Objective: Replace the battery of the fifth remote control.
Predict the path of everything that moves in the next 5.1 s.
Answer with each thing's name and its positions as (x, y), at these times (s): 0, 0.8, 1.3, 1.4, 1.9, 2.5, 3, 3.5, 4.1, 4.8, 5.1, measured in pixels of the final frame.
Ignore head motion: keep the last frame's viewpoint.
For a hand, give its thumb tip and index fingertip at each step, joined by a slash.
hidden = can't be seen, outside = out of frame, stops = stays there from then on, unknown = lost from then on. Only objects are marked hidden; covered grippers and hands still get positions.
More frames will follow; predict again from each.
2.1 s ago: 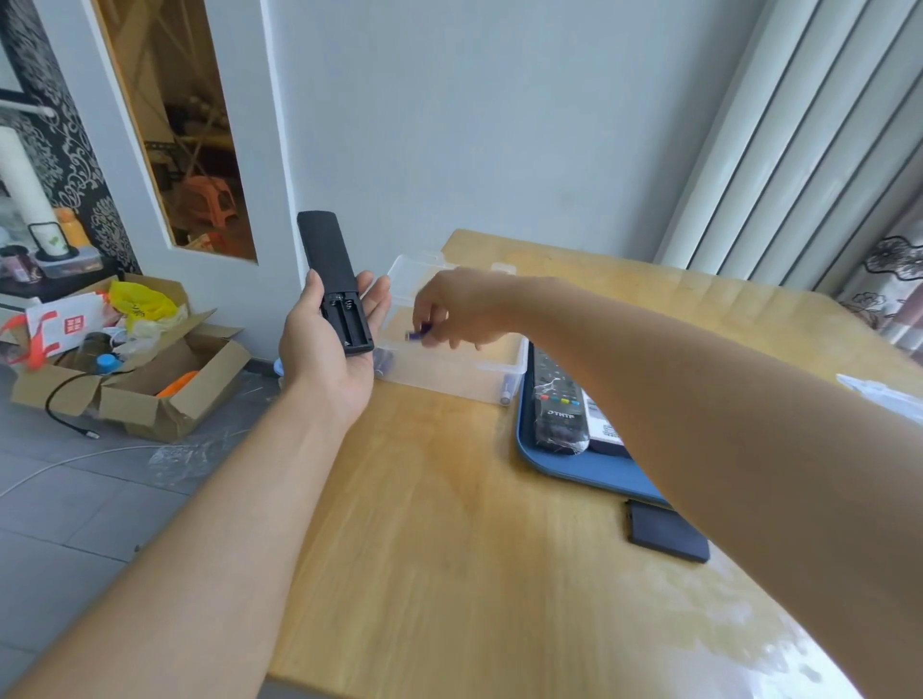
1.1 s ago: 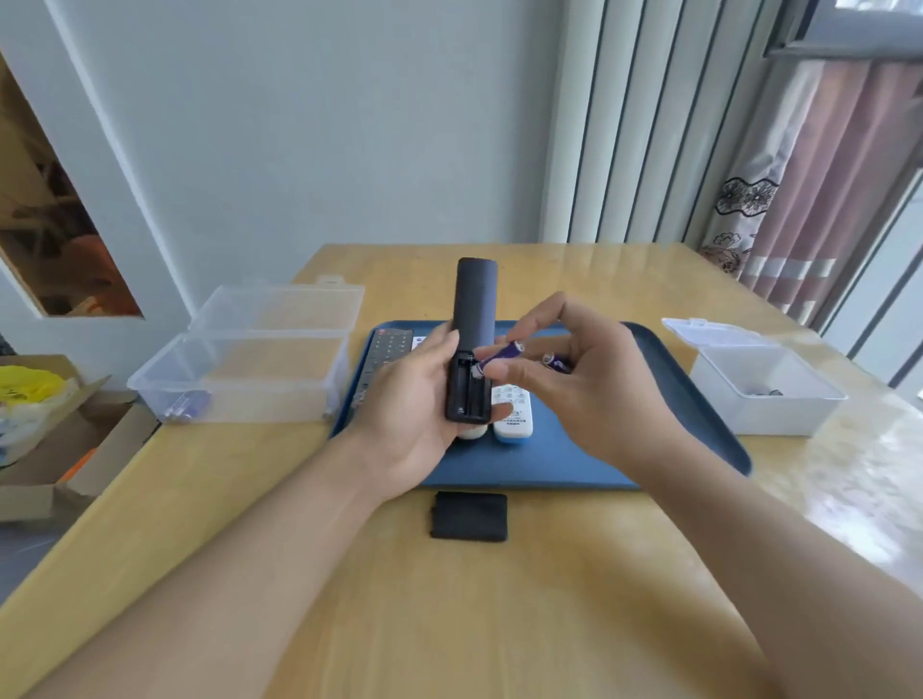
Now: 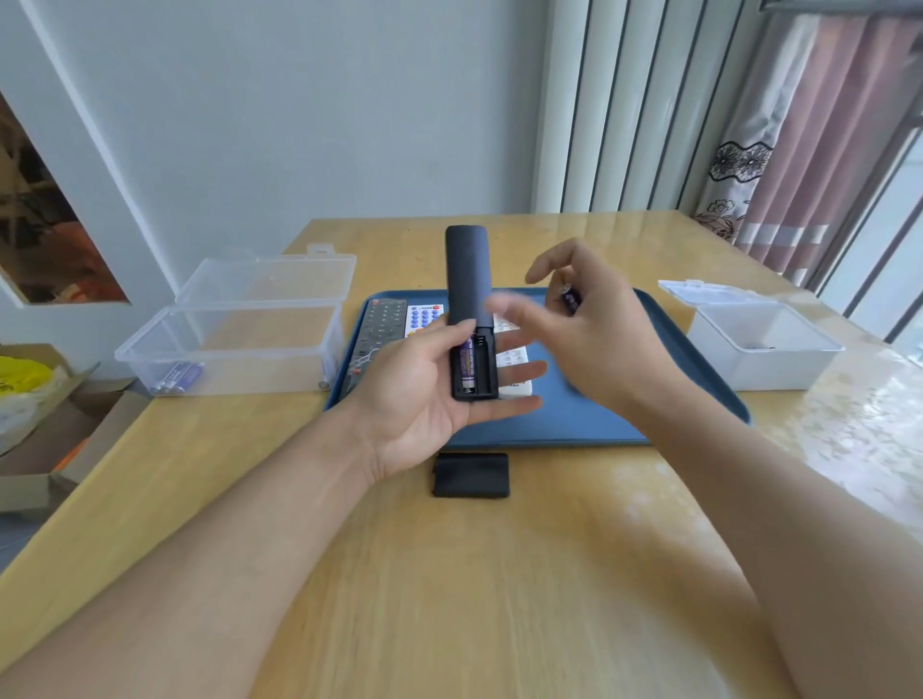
flat black remote control: (470, 310) (432, 297) (425, 292) (423, 291) (416, 282) (423, 287) (414, 298) (410, 304) (407, 306) (424, 310) (423, 300)
purple battery: (467, 363) (451, 346) (456, 343) (455, 343) (468, 335) (468, 341) (473, 338) (476, 342) (466, 342) (473, 356) (466, 346)
purple battery: (571, 300) (538, 287) (508, 307) (503, 308) (486, 314) (524, 286) (519, 315) (487, 315) (475, 330) (480, 347) (474, 338)
left hand: (479, 323)/(516, 320) (444, 311)/(470, 291) (449, 313)/(458, 300) (445, 315)/(456, 302) (455, 308)/(455, 290) (455, 311)/(453, 290) (452, 315)/(449, 304) (457, 319)/(453, 313) (457, 320)/(450, 317) (469, 334)/(462, 322) (465, 326)/(461, 319)
right hand: (494, 292)/(533, 288) (523, 288)/(530, 286) (507, 321)/(487, 298) (501, 321)/(503, 307) (488, 328)/(495, 310) (526, 284)/(508, 248) (499, 326)/(485, 316) (489, 327)/(482, 305) (478, 352)/(484, 330) (480, 361)/(526, 350) (469, 355)/(515, 351)

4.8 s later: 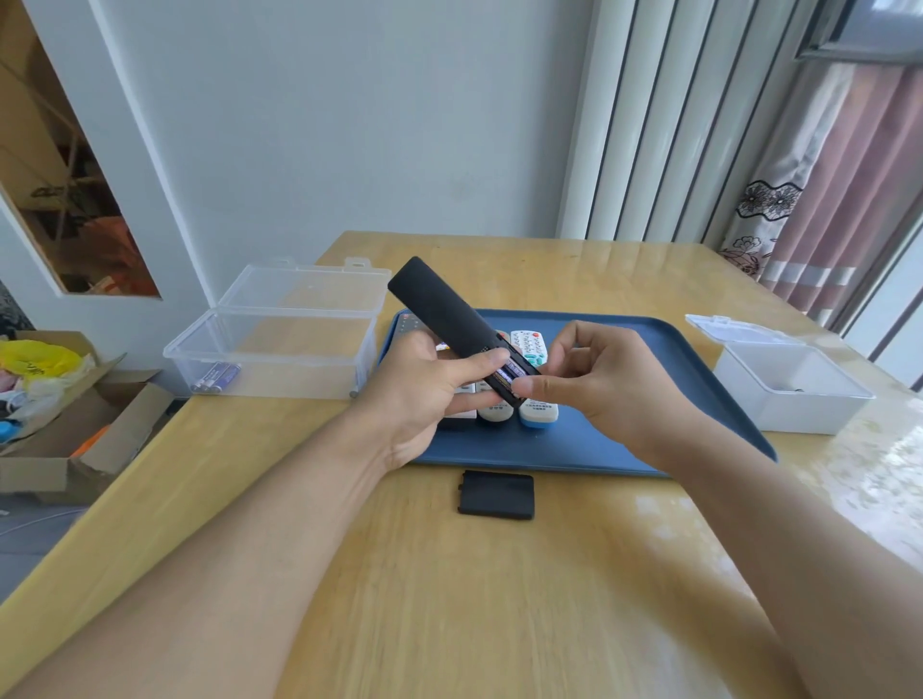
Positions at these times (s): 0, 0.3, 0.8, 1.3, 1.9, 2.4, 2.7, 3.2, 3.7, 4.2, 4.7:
flat black remote control: (460, 330) (461, 318) (441, 313) (425, 311) (464, 311) (457, 304) (460, 309) (545, 299) (588, 342) (578, 365) (585, 411)
short black battery cover: (496, 494) (496, 494) (493, 493) (496, 515) (516, 350) (507, 340) (508, 342) (597, 324) hidden hidden hidden
purple battery: (505, 378) (498, 367) (489, 361) (475, 342) hidden hidden hidden hidden hidden hidden hidden
purple battery: (513, 370) (508, 361) (498, 351) (480, 334) hidden hidden hidden hidden hidden hidden hidden
rounded black remote control: (618, 376) (618, 376) (618, 376) (618, 376) (618, 376) (618, 376) (618, 376) (618, 376) (618, 376) (618, 376) (648, 361)
left hand: (502, 356)/(496, 344) (499, 349)/(494, 341) (481, 341)/(480, 333) (461, 325)/(453, 318) (496, 346)/(497, 332) (488, 335)/(485, 319) (485, 341)/(387, 262) (480, 321)/(446, 274) (527, 401)/(535, 364) (527, 406)/(535, 372) (541, 402)/(551, 363)
right hand: (513, 384)/(558, 376) (503, 378)/(547, 376) (481, 531)/(477, 465) (500, 542)/(481, 484) (500, 374)/(519, 339) (531, 339)/(523, 360) (531, 341)/(534, 362) (563, 314)/(566, 303) (605, 362)/(590, 370) (583, 417)/(560, 390) (612, 391)/(641, 404)

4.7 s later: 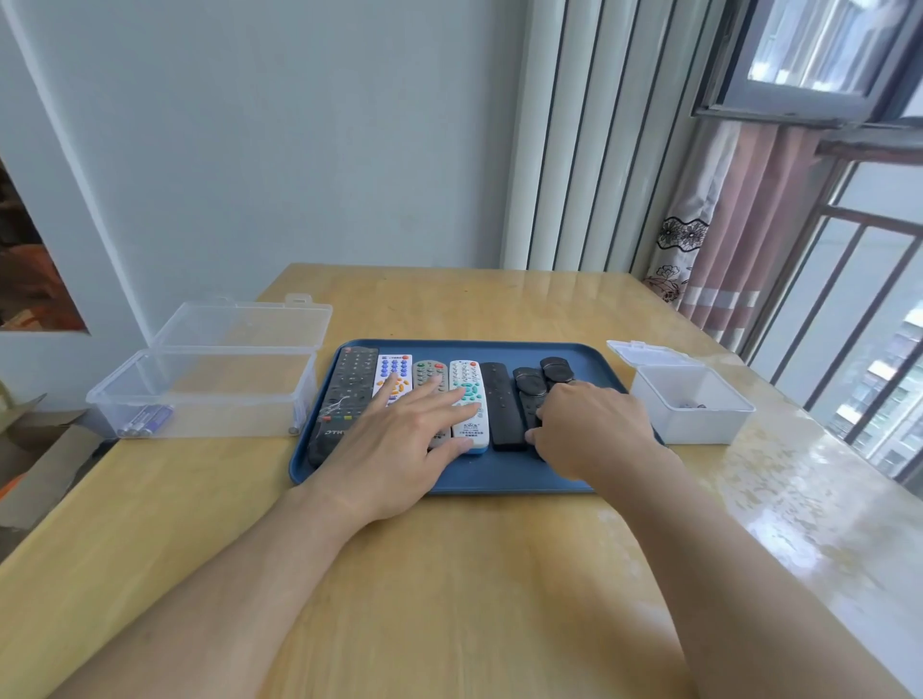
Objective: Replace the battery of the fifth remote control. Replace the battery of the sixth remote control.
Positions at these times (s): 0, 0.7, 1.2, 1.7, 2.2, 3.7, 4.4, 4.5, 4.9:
rounded black remote control: (532, 396) (553, 342) (407, 351) (406, 357) (405, 350) (416, 347) (419, 357) stops
long black battery cover: hidden hidden (446, 361) (442, 367) (443, 360) (427, 541) stops
left hand: (471, 429)/(482, 392) (463, 402)/(463, 378) (422, 352)/(430, 358) (430, 368)/(429, 361) (388, 340)/(402, 337) (408, 346)/(451, 336) (414, 353)/(463, 363) (415, 356)/(462, 364) (411, 353)/(457, 349)
right hand: (539, 415)/(562, 427) (560, 342)/(580, 354) (467, 342)/(458, 376) (460, 361)/(454, 379) (472, 361)/(495, 371) (435, 398)/(426, 377) (431, 409)/(416, 395) (430, 417)/(416, 404) (429, 416)/(415, 389)

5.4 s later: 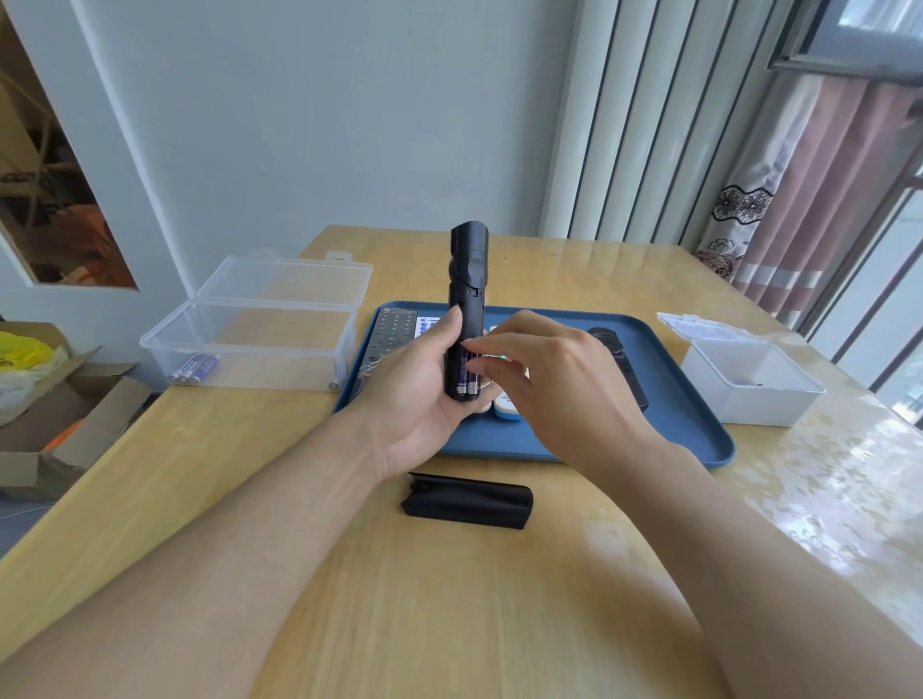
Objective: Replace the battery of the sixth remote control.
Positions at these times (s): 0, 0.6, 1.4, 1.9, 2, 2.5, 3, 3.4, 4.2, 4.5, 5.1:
rounded black remote control: (466, 308) (476, 310) (464, 315) (480, 330) (478, 325) (467, 325) (471, 337) (471, 325) (467, 323) (397, 278) (107, 240)
pair of purple batteries: (467, 372) (470, 391) (463, 358) (471, 372) (470, 370) (462, 368) (574, 308) (787, 337) hidden hidden hidden
left hand: (459, 311)/(497, 321) (459, 313)/(492, 325) (457, 313)/(492, 325) (466, 330)/(499, 330) (465, 328)/(497, 331) (457, 327)/(486, 331) (458, 329)/(493, 337) (460, 320)/(497, 328) (458, 320)/(488, 321) (392, 281)/(413, 277) (88, 251)/(124, 236)
right hand: (478, 353)/(470, 344) (457, 364)/(473, 356) (462, 381)/(446, 377) (470, 390)/(456, 398) (473, 391)/(459, 396) (473, 394)/(450, 387) (560, 279)/(543, 295) (745, 325)/(728, 328) (744, 381)/(731, 376) (635, 270)/(625, 276) (215, 351)/(249, 355)

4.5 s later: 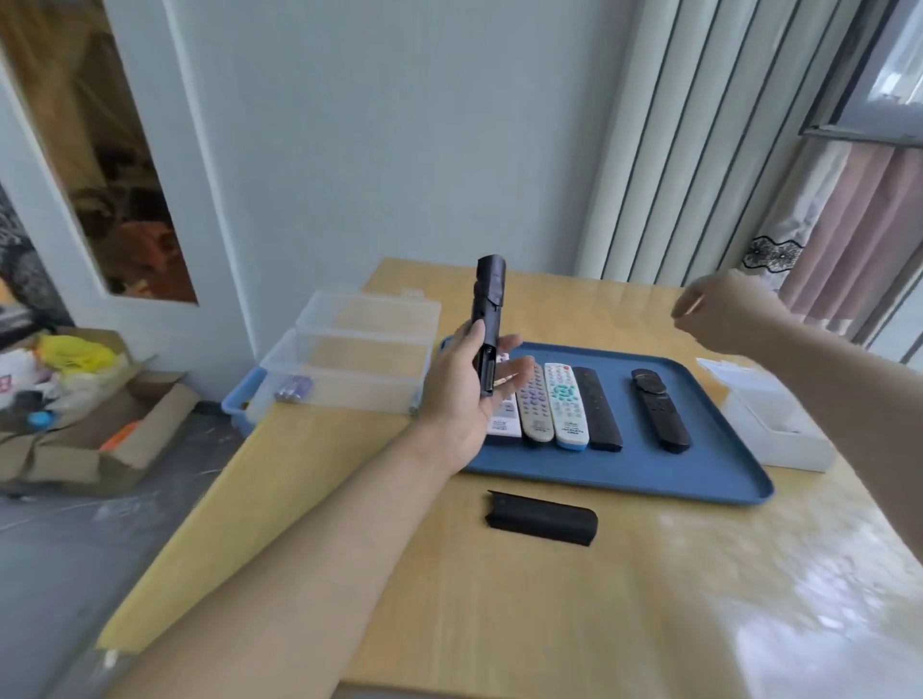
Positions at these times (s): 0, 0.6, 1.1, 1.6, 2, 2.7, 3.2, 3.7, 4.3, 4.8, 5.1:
rounded black remote control: (487, 324) (252, 282) (257, 300) (283, 301) (276, 302) (280, 303) (278, 304) (309, 287) (531, 332) (543, 353) (548, 355)
purple battery: hidden hidden hidden hidden (400, 399) (364, 403) (368, 396) (422, 285) (581, 359) (601, 359) (588, 377)
purple battery: hidden hidden hidden hidden hidden hidden hidden (442, 310) (609, 381) (629, 395) (640, 385)
left hand: (483, 327)/(501, 324) (238, 290)/(265, 279) (246, 307)/(271, 301) (269, 297)/(291, 291) (262, 299)/(284, 294) (264, 298)/(286, 294) (265, 300)/(285, 295) (294, 288)/(321, 283) (520, 327)/(545, 334) (543, 352)/(556, 346) (547, 357)/(567, 356)
right hand: (685, 323)/(676, 329) (316, 374)/(341, 378) (326, 382)/(335, 383) (416, 408)/(408, 389) (415, 392)/(402, 386) (391, 376)/(365, 390) (357, 405)/(359, 398) (425, 294)/(418, 289) (586, 352)/(569, 346) (605, 360)/(586, 356) (587, 381)/(587, 368)

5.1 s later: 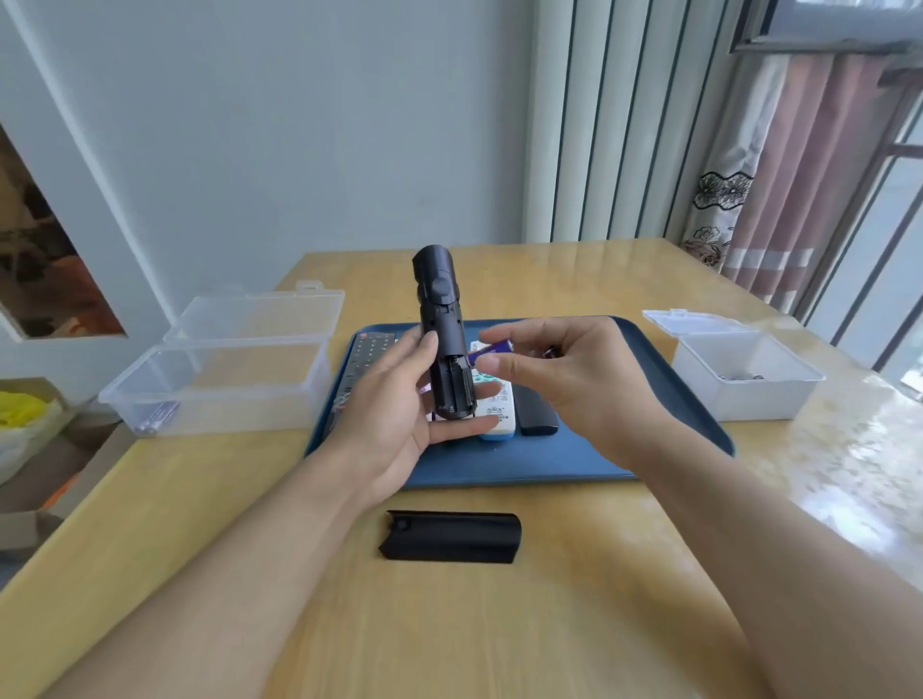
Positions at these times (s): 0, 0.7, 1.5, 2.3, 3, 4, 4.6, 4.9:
rounded black remote control: (444, 331) (468, 341) (414, 319) (410, 322) (410, 325) (378, 323) (385, 335) (395, 339)
long black battery cover: (451, 536) (451, 536) (451, 536) (451, 536) (451, 536) (451, 536) (445, 531) (470, 393)
purple battery: (489, 352) (469, 398) (434, 378) (439, 377) (454, 378) (424, 370) (428, 362) (424, 361)
purple battery: (552, 352) (541, 363) (518, 347) (491, 350) (463, 361) (433, 360) (433, 352) (434, 352)
left hand: (440, 334)/(470, 329) (470, 351)/(494, 344) (428, 348)/(436, 323) (428, 349)/(436, 332) (448, 346)/(442, 328) (419, 343)/(408, 324) (400, 329)/(408, 323) (388, 317)/(417, 332)
right hand: (487, 357)/(487, 340) (464, 393)/(484, 356) (509, 354)/(520, 347) (480, 351)/(468, 341) (473, 376)/(463, 354) (448, 524)/(470, 493) (449, 552)/(446, 494) (471, 416)/(476, 385)

